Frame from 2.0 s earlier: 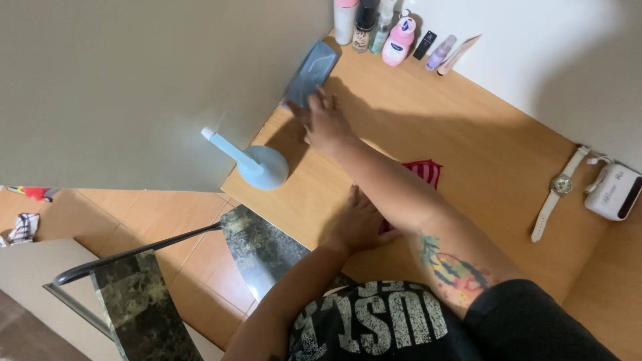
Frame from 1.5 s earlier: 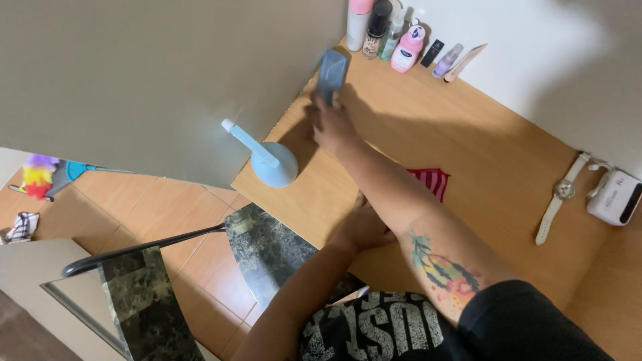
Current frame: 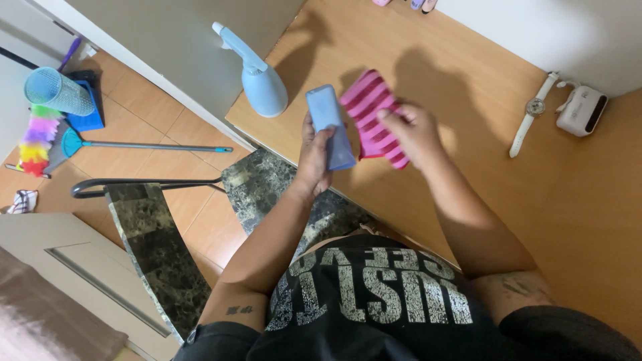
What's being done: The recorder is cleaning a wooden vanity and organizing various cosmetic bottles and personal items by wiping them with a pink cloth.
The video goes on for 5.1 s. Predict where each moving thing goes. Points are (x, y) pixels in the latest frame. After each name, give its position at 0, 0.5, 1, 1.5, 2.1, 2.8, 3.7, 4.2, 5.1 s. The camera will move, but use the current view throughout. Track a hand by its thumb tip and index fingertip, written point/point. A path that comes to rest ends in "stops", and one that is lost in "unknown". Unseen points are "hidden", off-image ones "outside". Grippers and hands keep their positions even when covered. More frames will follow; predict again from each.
pink striped cloth: (373, 115) (342, 126) (311, 151) (376, 125) (426, 205) (351, 194) (374, 184) (463, 155) (463, 5)
blue rectangular case: (329, 126) (333, 102) (295, 118) (356, 107) (405, 175) (331, 169) (352, 166) hidden hidden
wooden drawer with silver handle: hidden hidden hidden (302, 173) (303, 152) (327, 198) (347, 201) (354, 179) hidden
left hand: (332, 130)/(318, 106) (333, 130)/(349, 122) (293, 149)/(300, 141) (305, 159)/(292, 159) (322, 146)/(323, 153) (301, 196)/(308, 206) (320, 198)/(330, 205) (340, 164)/(343, 175) (397, 98)/(380, 86)
right hand: (382, 113)/(377, 110) (346, 136)/(351, 105) (319, 163)/(312, 143) (367, 128)/(363, 119) (422, 204)/(418, 193) (347, 202)/(350, 188) (382, 182)/(379, 179) (468, 155)/(469, 154) (429, 24)/outside

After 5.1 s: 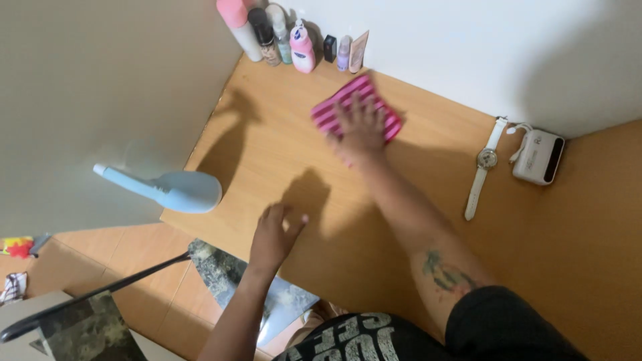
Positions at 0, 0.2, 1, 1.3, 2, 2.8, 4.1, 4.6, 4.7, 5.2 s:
pink striped cloth: (356, 108) (350, 127) (371, 69) (336, 52) (412, 127) (340, 123) (350, 74) (347, 82) (350, 78) (364, 77)
bunch of small cosmetics (black lipstick, lilac bottle, peach tube): (344, 53) (344, 53) (321, 62) (288, 125) (316, 127) (420, 136) stops
pink roll-on deodorant: (302, 49) (302, 49) (302, 49) (302, 49) (302, 49) (302, 49) (309, 105) (325, 128) stops
small green mist bottle: (283, 42) (283, 42) (283, 42) (283, 42) (283, 42) (283, 42) (259, 121) (253, 173) (253, 173) (291, 136)
left hand: (306, 220)/(289, 209) (336, 113)/(312, 81) (334, 73)/(319, 55) (304, 134)/(292, 128) (335, 139)/(323, 118) (308, 112)/(293, 97) (314, 105)/(309, 92) (331, 168)/(304, 108) (315, 200)/(297, 132) (336, 169)/(317, 111)
right hand: (326, 134)/(338, 101) (318, 164)/(325, 131) (344, 84)/(347, 59) (321, 68)/(318, 42) (406, 127)/(409, 109) (326, 151)/(330, 135) (344, 87)/(335, 68) (342, 102)/(331, 83) (348, 95)/(337, 76) (366, 74)/(359, 63)

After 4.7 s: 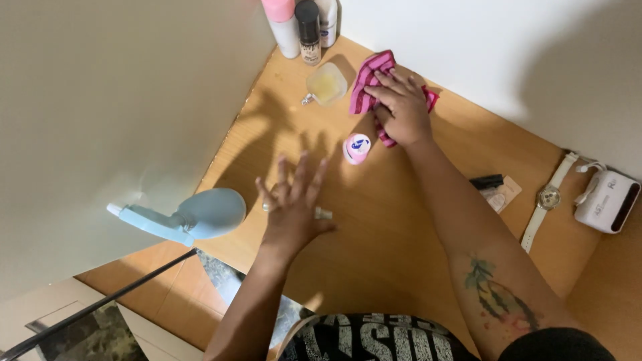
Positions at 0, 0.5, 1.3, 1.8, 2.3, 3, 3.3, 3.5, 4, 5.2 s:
pink striped cloth: (381, 90) (395, 88) (342, 110) (358, 60) (342, 70) (339, 76) (361, 106) (383, 125) (333, 119) (284, 163)
pink roll-on deodorant: (356, 148) (360, 147) (449, 153) stops
small green mist bottle: (309, 212) (323, 158) (415, 185) stops
square glass perfume bottle: (326, 84) (326, 84) (301, 96) (337, 102) (365, 201) stops
bunch of toiletries (pink-capped cans, foundation, white bottle): (299, 25) (299, 25) (299, 25) (299, 25) (282, 18) (297, 44) (336, 71) (367, 90) (391, 90) (423, 103)
left hand: (342, 226)/(325, 152) (364, 191)/(348, 129) (305, 120)/(294, 92) (324, 124)/(327, 105) (296, 19)/outside (305, 59)/(281, 23) (338, 97)/(309, 39) (368, 121)/(342, 59) (357, 141)/(337, 100) (308, 233)/(305, 220)
right hand: (378, 109)/(367, 88) (398, 86)/(390, 73) (318, 136)/(327, 106) (364, 57)/(355, 54) (339, 86)/(337, 73) (342, 59)/(342, 59) (368, 84)/(364, 78) (397, 112)/(394, 107) (331, 154)/(343, 137) (285, 196)/(275, 176)

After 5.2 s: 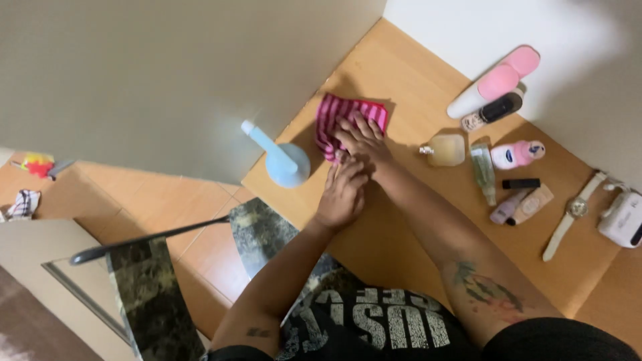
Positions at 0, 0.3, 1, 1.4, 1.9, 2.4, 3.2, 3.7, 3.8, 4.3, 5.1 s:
pink striped cloth: (347, 120) (341, 215) (345, 166) (310, 226) (280, 207) (293, 220) (369, 284) (250, 207) (233, 192) (390, 289) (397, 273)
light blue spray bottle: (281, 160) (275, 182) (248, 304) (243, 280) (240, 277) (237, 261) stops
left hand: (362, 189)/(364, 175) (302, 193)/(265, 174) (274, 289)/(253, 272) (266, 265)/(254, 254) (251, 276)/(244, 256) (256, 284)/(229, 271) (374, 299)/(390, 310) (253, 206)/(247, 202) (239, 189)/(240, 191) (367, 260)/(383, 275) (370, 252)/(390, 259)
right hand: (339, 153)/(334, 131) (329, 249)/(326, 219) (321, 194)/(327, 166) (315, 249)/(294, 239) (281, 240)/(269, 217) (304, 242)/(294, 222) (378, 300)/(372, 283) (370, 326)/(375, 301) (368, 327)/(372, 305) (407, 340)/(413, 323) (424, 323)/(424, 305)

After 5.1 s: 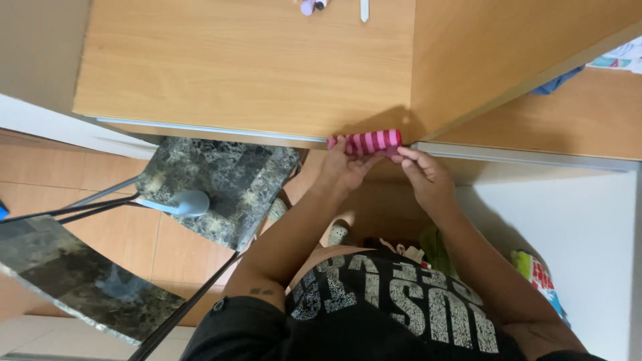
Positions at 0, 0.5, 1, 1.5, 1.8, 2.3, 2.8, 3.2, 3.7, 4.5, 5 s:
pink striped cloth: (367, 142) (321, 97) (364, 70) (345, 72) (329, 86) (328, 48) (309, 42) (358, 57) outside (320, 38) (328, 33)
square glass perfume bottle: outside outside outside outside outside outside outside outside outside (370, 13) (337, 6)
left hand: (334, 136)/(355, 132) (300, 116)/(283, 99) (291, 116)/(287, 108) (301, 35)/(279, 14) (315, 16)/outside (325, 47)/(300, 14) (338, 66)/(320, 24) (347, 97)/(349, 32) (358, 45)/outside (316, 50)/(333, 58) (290, 39)/(289, 38)
right hand: (405, 163)/(399, 149) (321, 137)/(323, 104) (340, 99)/(349, 66) (333, 104)/(336, 68) (327, 108)/(331, 69) (339, 40)/(330, 34) (309, 46)/(316, 12) outside/(317, 21) (345, 12)/(328, 6) (326, 41)/(335, 13) (328, 24)/(326, 23)

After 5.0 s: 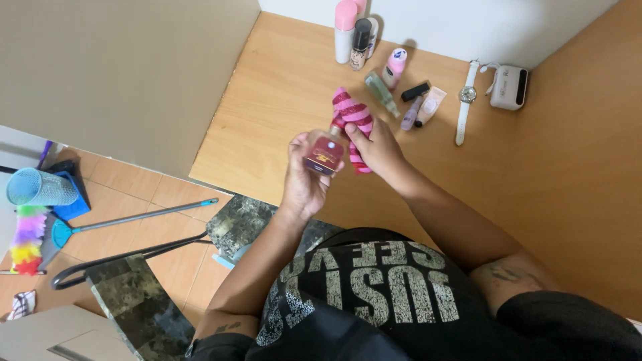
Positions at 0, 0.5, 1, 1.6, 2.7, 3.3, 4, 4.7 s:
pink striped cloth: (353, 120) (352, 118) (340, 122) (340, 122) (340, 122) (361, 145) (377, 131) (390, 179)
small green mist bottle: (381, 92) (381, 92) (381, 92) (381, 92) (368, 108) (308, 133) (371, 133) (387, 140)
square glass perfume bottle: (325, 153) (318, 160) (436, 95) (487, 52) (454, 57) stops
left hand: (307, 140)/(310, 134) (300, 147)/(319, 138) (373, 170)/(362, 141) (369, 185)/(368, 158) (354, 150)/(352, 117) (306, 122)/(309, 118) (365, 146)/(373, 138) (386, 156)/(382, 131)
right hand: (346, 124)/(346, 121) (348, 140)/(353, 130) (444, 88)/(447, 86) (490, 49)/(498, 47) (382, 121)/(383, 106) (342, 160)/(344, 141) (389, 124)/(376, 121) (388, 138)/(388, 128)

